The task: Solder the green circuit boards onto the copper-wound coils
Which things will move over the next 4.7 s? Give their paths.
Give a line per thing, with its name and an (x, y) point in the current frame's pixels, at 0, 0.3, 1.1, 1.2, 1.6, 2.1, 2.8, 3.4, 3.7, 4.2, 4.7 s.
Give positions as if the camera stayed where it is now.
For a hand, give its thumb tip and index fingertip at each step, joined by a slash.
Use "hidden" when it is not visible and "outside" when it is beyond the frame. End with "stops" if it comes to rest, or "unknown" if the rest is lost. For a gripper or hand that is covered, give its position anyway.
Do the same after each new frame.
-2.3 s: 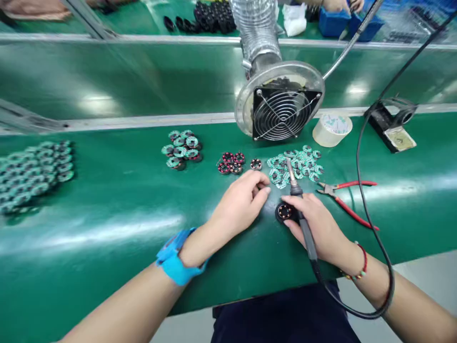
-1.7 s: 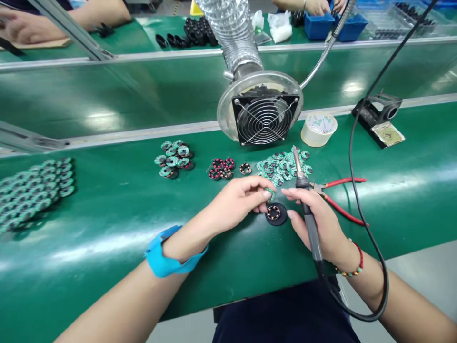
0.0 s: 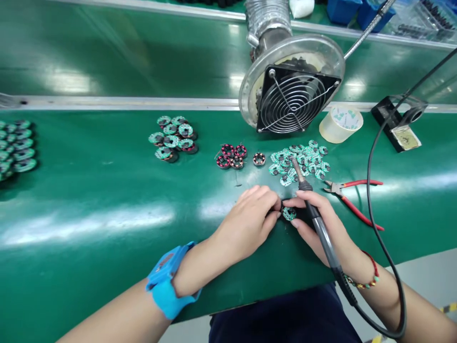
soldering iron: (316, 219) (314, 220) (309, 216) (314, 215) (310, 216) (308, 223) (330, 232) (354, 243) (316, 226) (313, 224) (312, 239)
left hand: (273, 210)/(276, 216) (273, 209)/(276, 215) (282, 211)/(284, 217) (282, 210)/(283, 217) (281, 210)/(283, 216) (278, 208)/(282, 215) (275, 209)/(276, 217) (276, 210)/(276, 217) (274, 211)/(276, 217) (281, 218)/(287, 221) (282, 212)/(283, 219)

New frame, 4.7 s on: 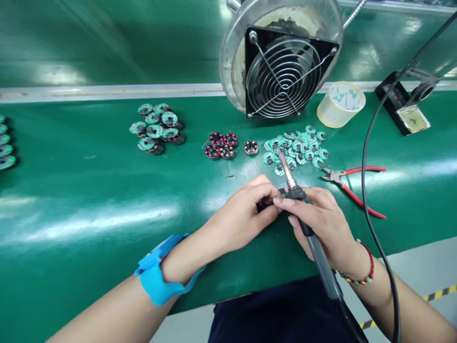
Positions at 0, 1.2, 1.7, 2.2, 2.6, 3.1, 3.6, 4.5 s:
soldering iron: (308, 231) hidden hidden (353, 216) (309, 217) (306, 215) (303, 210) (314, 225)
left hand: (277, 203)/(279, 210) (272, 200)/(271, 209) (271, 198)/(271, 208) (271, 199)/(271, 208) (271, 198)/(273, 207) (266, 198)/(266, 207) (271, 206)/(272, 213) (274, 205)/(277, 215)

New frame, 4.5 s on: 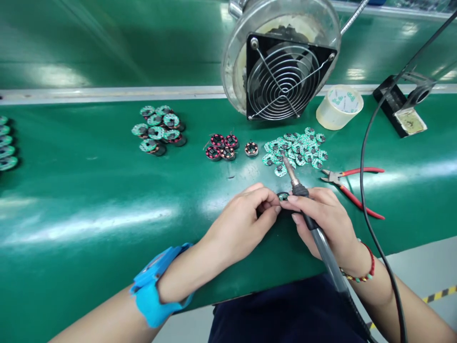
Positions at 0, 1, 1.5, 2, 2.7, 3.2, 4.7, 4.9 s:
soldering iron: (313, 225) hidden hidden (352, 217) (316, 216) (327, 213) (338, 220) (340, 219)
copper-wound coil: (283, 201) (283, 204) (284, 204) (283, 204) (280, 205) (274, 200) (161, 169) (148, 145)
green ring circuit board: (283, 197) (283, 202) (284, 200) (283, 201) (288, 204) (298, 202) (160, 167) (147, 142)
left hand: (274, 206)/(277, 215) (269, 205)/(270, 216) (270, 204)/(270, 214) (269, 205)/(270, 214) (280, 214)/(287, 198) (284, 206)/(283, 203) (161, 163)/(148, 159) (131, 145)/(116, 143)

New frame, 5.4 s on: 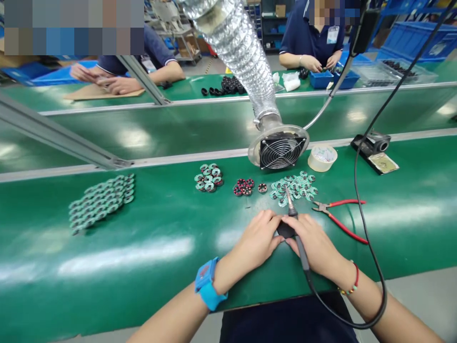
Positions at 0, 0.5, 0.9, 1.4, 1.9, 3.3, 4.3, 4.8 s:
soldering iron: (298, 238) (303, 232) (331, 208) (337, 206) (312, 227) (297, 230) (304, 234) (306, 230)
copper-wound coil: (262, 188) (262, 188) (262, 188) (262, 189) (289, 230) (285, 222) (283, 226) (287, 221)
black round pad: (286, 229) (287, 220) stops
left hand: (280, 239)/(284, 224) (274, 222)/(280, 212) (260, 205)/(261, 190) (263, 191)/(263, 189) (285, 241)/(295, 226) (281, 221)/(278, 227) (276, 215)/(272, 225) (283, 223)/(277, 231)
right hand: (290, 235)/(283, 218) (297, 229)/(285, 214) (319, 198)/(310, 189) (322, 200)/(316, 189) (288, 237)/(290, 210) (285, 228)/(277, 211) (290, 236)/(279, 220) (292, 227)/(283, 213)

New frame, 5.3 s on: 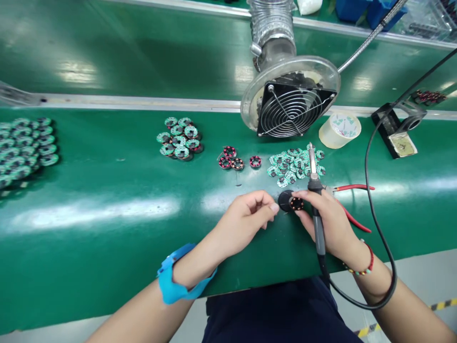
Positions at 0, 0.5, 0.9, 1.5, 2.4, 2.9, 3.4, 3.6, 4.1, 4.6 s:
soldering iron: (318, 217) (320, 205) (327, 201) (333, 202) (312, 205) (313, 205) (309, 208) (307, 210) (338, 226) (342, 235)
copper-wound coil: (296, 203) (292, 200) (292, 200) (291, 199) (286, 204) stops
green ring circuit board: hidden hidden hidden (308, 196) (290, 201) stops
left hand: (280, 205)/(271, 217) (275, 184)/(281, 180) (278, 181)/(277, 182) (294, 207)/(297, 186) (275, 202)/(279, 200) (283, 202)/(286, 206) (283, 199)/(284, 205) (284, 198)/(284, 203) (280, 201)/(281, 206) (281, 200)/(280, 206)
right hand: (300, 209)/(293, 195) (302, 204)/(301, 183) (310, 198)/(310, 179) (309, 204)/(319, 179) (293, 210)/(298, 181) (291, 211)/(299, 180) (295, 202)/(291, 184) (294, 202)/(285, 187) (314, 217)/(323, 199) (321, 234)/(322, 217)

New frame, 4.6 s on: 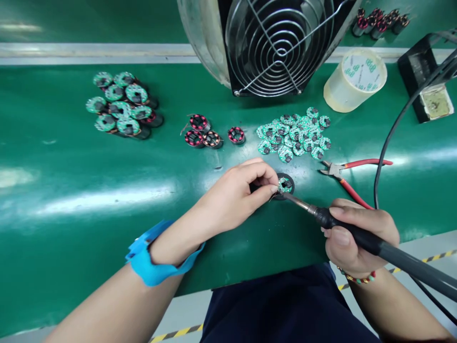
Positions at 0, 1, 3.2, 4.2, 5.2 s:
soldering iron: (357, 234) (358, 217) hidden (359, 209) (300, 201)
left hand: (274, 185)/(273, 192) (272, 185)/(274, 191) (271, 184)/(269, 193) (271, 182)/(270, 191) (270, 195)/(265, 198)
right hand: (326, 231)/(328, 209) (323, 206)/(345, 167) unknown

